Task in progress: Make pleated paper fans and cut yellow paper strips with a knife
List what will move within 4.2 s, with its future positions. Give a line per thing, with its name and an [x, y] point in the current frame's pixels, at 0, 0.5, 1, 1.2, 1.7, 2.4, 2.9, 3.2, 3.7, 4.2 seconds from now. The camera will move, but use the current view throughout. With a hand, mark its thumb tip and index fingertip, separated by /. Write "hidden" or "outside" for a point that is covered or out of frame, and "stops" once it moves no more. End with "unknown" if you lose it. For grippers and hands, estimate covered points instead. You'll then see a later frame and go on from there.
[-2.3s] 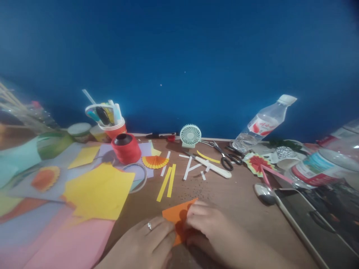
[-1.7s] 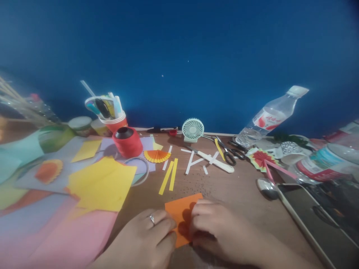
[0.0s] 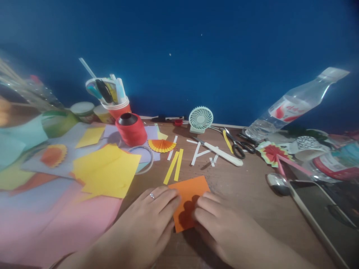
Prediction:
orange paper sheet: [189, 203] [188, 234] [187, 228] [180, 228] [181, 226] [181, 221] [186, 215] [183, 211] [185, 208] [185, 224]
left hand: [167, 217]/[185, 202] [177, 211]/[179, 216] [178, 205]/[178, 204] [177, 205]/[177, 202] [179, 209]/[173, 181] [175, 199]/[170, 179] [182, 211]/[181, 181] [174, 209]/[171, 181] [174, 212]/[181, 209] [175, 209]/[175, 223]
right hand: [200, 223]/[202, 231] [200, 223]/[196, 203] [197, 226]/[192, 203] [198, 226]/[193, 207] [192, 215]/[197, 204] [198, 209]/[198, 200] [198, 203]/[196, 198] [194, 214]/[190, 205] [197, 209]/[201, 186] [191, 212]/[189, 220]

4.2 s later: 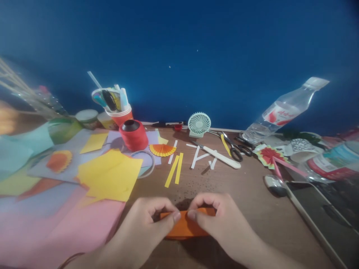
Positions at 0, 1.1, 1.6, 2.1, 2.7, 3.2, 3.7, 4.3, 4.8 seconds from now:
orange paper sheet: [186, 225] [188, 207] [186, 206] [186, 205] [189, 225] [183, 211] [185, 223] [188, 211] [186, 206]
left hand: [177, 211]/[177, 225] [174, 198]/[172, 210] [173, 207]/[173, 194] [172, 206]/[174, 199] [179, 219]/[182, 226] [170, 201]/[169, 209] [168, 214]/[175, 217] [173, 202]/[175, 200] [171, 204]/[174, 196]
right hand: [192, 214]/[191, 221] [207, 194]/[202, 182] [199, 198]/[194, 194] [195, 209]/[191, 195] [198, 215]/[194, 220] [214, 191]/[212, 192] [193, 215]/[189, 223] [197, 199]/[193, 189] [195, 206]/[190, 192]

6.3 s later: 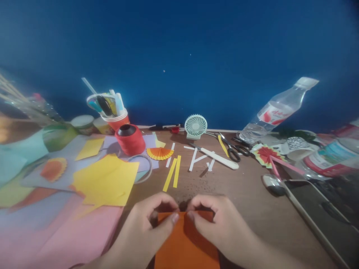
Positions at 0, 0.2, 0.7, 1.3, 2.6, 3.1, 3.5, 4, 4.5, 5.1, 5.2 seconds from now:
orange paper sheet: [186, 241] [186, 248] [191, 230] [186, 219] [188, 250] [189, 246] [204, 229] [189, 236] stops
left hand: [174, 213]/[176, 216] [169, 222]/[176, 227] [168, 210]/[173, 199] [170, 206]/[172, 195] [174, 224]/[182, 232] [172, 217]/[178, 223] [160, 202]/[163, 208] [172, 212]/[177, 204] [168, 204]/[175, 203] [167, 211]/[178, 211] [166, 214]/[178, 214]
right hand: [193, 213]/[189, 220] [189, 222]/[186, 230] [198, 200]/[194, 204] [193, 210]/[188, 194] [200, 225]/[193, 232] [198, 210]/[195, 213] [206, 201]/[205, 209] [193, 211]/[189, 199] [195, 204]/[192, 211] [196, 206]/[189, 208] [197, 206]/[190, 208]

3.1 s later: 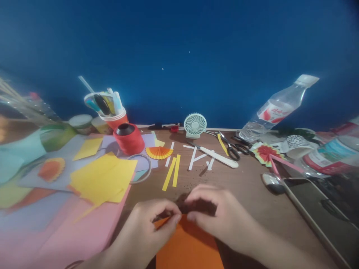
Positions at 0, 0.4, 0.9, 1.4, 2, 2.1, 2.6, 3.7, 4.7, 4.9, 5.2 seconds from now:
orange paper sheet: [188, 245] [203, 228] [188, 235] [188, 237] [190, 234] [190, 235] [188, 225] [190, 237] [191, 236] [191, 235] [192, 239]
left hand: [171, 217]/[177, 222] [159, 201]/[162, 208] [171, 211]/[176, 204] [167, 203]/[174, 202] [166, 210]/[177, 210] [164, 213]/[177, 213] [156, 223]/[175, 217] [167, 223]/[184, 209] [173, 221]/[188, 206] [174, 218]/[187, 206] [174, 216]/[186, 207]
right hand: [197, 209]/[194, 213] [205, 200]/[204, 208] [192, 210]/[188, 198] [194, 203]/[191, 210] [195, 205]/[188, 207] [196, 205]/[189, 207] [203, 205]/[194, 210] [203, 209]/[198, 213] [208, 208]/[203, 211] [209, 207]/[203, 210] [203, 212]/[198, 213]

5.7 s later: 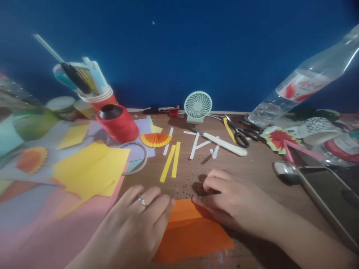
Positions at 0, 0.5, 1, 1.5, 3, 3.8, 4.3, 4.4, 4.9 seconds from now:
orange paper sheet: [190, 229] [190, 227] [190, 234] [187, 234] [197, 242] [194, 240] [180, 228] [179, 228] [180, 224]
left hand: [156, 214]/[171, 211] [149, 218]/[163, 217] [160, 224]/[170, 211] [156, 230]/[157, 224] [180, 236]/[195, 221] [175, 230]/[201, 218] [169, 227]/[194, 206] [167, 226]/[194, 205] [181, 241]/[203, 217]
right hand: [203, 205]/[198, 203] [203, 205]/[200, 204] [206, 203]/[202, 203] [207, 202]/[212, 209] [204, 211]/[197, 212] [214, 210]/[214, 216] [203, 216]/[207, 221] [202, 215]/[200, 212] [204, 210]/[198, 209]

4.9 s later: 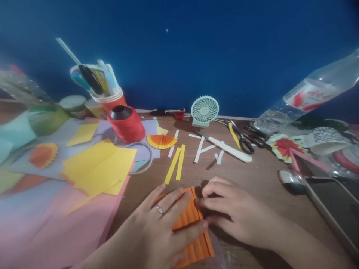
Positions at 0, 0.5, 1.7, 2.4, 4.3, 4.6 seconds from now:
orange paper sheet: [184, 226] [179, 219] [179, 207] [176, 209] [175, 216] [179, 210]
left hand: [184, 244]/[207, 221] [190, 255]/[204, 237] [189, 252]/[203, 236] [195, 254]/[200, 243] unknown
right hand: [207, 214]/[202, 213] [206, 197]/[200, 199] [210, 203]/[213, 209] [210, 201]/[214, 209] [206, 205]/[213, 197] [206, 211]/[204, 215]

